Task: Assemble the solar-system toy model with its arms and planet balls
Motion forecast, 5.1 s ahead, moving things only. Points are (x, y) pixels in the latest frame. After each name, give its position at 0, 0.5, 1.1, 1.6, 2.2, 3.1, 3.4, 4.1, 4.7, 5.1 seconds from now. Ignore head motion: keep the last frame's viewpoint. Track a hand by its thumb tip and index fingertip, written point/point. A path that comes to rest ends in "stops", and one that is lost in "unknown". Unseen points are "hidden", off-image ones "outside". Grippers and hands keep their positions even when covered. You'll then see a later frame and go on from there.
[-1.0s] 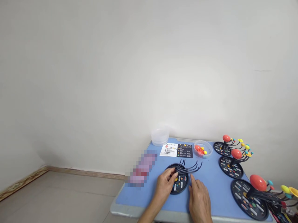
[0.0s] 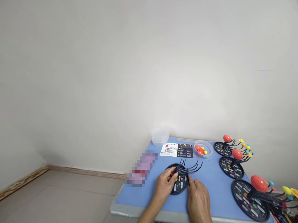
short curved black arm: (180, 165) (179, 165) (179, 164) (179, 165) (180, 165) (180, 165) (178, 166) (172, 158) stops
left hand: (177, 173)/(179, 169) (178, 170)/(179, 167) (177, 172)/(179, 167) (176, 170)/(178, 167) (176, 169)/(178, 167) (178, 168)/(178, 168) (177, 168)/(178, 167) (172, 157)/(172, 162) (169, 160)/(172, 161) (175, 171)/(177, 172)
right hand: (193, 186)/(188, 178) (191, 187)/(188, 179) (189, 186)/(188, 181) (188, 187)/(187, 182) (188, 187)/(187, 183) (183, 181)/(180, 175) (180, 180)/(177, 172) stops

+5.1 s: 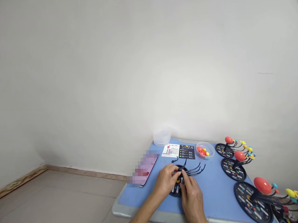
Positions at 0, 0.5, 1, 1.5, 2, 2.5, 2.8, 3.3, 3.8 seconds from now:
short curved black arm: (184, 165) (181, 161) (178, 161) stops
left hand: (178, 172)/(180, 173) (178, 163)/(181, 163) (175, 159)/(175, 167) (173, 162)/(174, 168) (172, 162)/(174, 166) (178, 171)/(180, 176) (178, 171)/(180, 177) (179, 171)/(180, 180) (179, 171)/(181, 177)

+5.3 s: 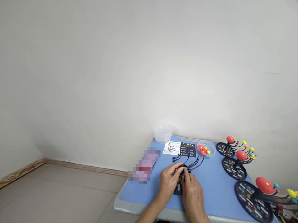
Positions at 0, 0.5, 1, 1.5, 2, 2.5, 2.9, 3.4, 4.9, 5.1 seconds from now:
black round solar-system base with post and arms: (180, 180) (180, 180) (181, 185) (182, 185) (183, 186) stops
medium curved black arm: (186, 162) (184, 159) (180, 161) stops
left hand: (182, 168)/(184, 165) (180, 163)/(181, 161) (176, 162)/(178, 165) (176, 164)/(178, 170) (182, 175)/(188, 173) (185, 179)/(187, 181) (186, 180)/(189, 179) (185, 178)/(188, 179) (187, 174)/(190, 172) (187, 173)/(190, 172)
right hand: (184, 179)/(183, 168) (185, 179)/(183, 168) (188, 185)/(187, 172) (188, 186)/(187, 172) (188, 186)/(188, 173) (189, 188)/(190, 174) (189, 189)/(190, 174) (190, 189)/(188, 176) (194, 191)/(186, 175) (194, 191)/(186, 174)

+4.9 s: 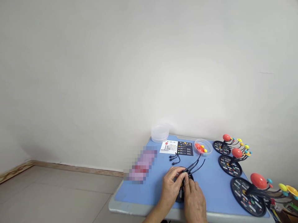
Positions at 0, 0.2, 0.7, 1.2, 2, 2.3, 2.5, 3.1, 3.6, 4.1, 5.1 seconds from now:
left hand: (184, 172)/(186, 171) (184, 172)/(187, 170) (184, 172)/(186, 170) (181, 171)/(181, 166) (183, 173)/(184, 176) (183, 175)/(184, 178) (183, 175)/(185, 178) (183, 174)/(185, 179) (184, 176)/(187, 182) stops
right hand: (190, 189)/(183, 173) (191, 189)/(183, 173) (188, 186)/(183, 174) (185, 172)/(178, 167) (186, 170)/(182, 173) (186, 169)/(184, 174) (185, 168)/(184, 175) (186, 171)/(183, 175) (187, 172)/(183, 176) (186, 173)/(184, 175) (189, 170)/(188, 176)

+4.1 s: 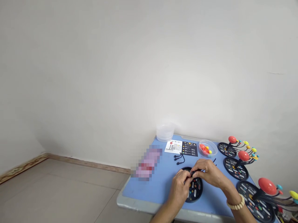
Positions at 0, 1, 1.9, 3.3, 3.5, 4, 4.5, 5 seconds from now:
left hand: (189, 177)/(192, 182) (190, 177)/(192, 182) (190, 176)/(194, 181) (192, 181)/(196, 173) (192, 179)/(194, 178) (193, 173)/(196, 173) (195, 171)/(196, 170) (191, 169)/(191, 167)
right hand: (192, 173)/(190, 175) (194, 170)/(194, 176) (195, 170)/(193, 176) (207, 178)/(203, 179) (204, 188)/(199, 188) (202, 191)/(196, 189) (201, 187)/(196, 191) (201, 179)/(197, 181)

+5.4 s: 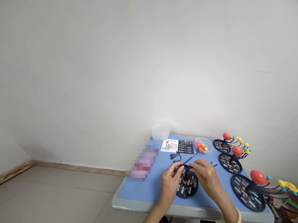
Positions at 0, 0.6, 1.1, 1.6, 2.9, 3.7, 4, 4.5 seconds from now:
long curved black arm: (190, 158) (191, 158) (191, 158) (192, 158) (197, 161) stops
left hand: (183, 167)/(183, 165) (182, 168)/(182, 165) (183, 169)/(183, 166) (183, 168)/(183, 166) (187, 170)/(187, 168) (189, 170)/(189, 168) (189, 170)/(189, 169) (190, 169)/(190, 170)
right hand: (192, 168)/(188, 167) (189, 169)/(185, 171) (189, 168)/(186, 173) (188, 173)/(190, 181) (201, 174)/(197, 169) (200, 179)/(196, 173) stops

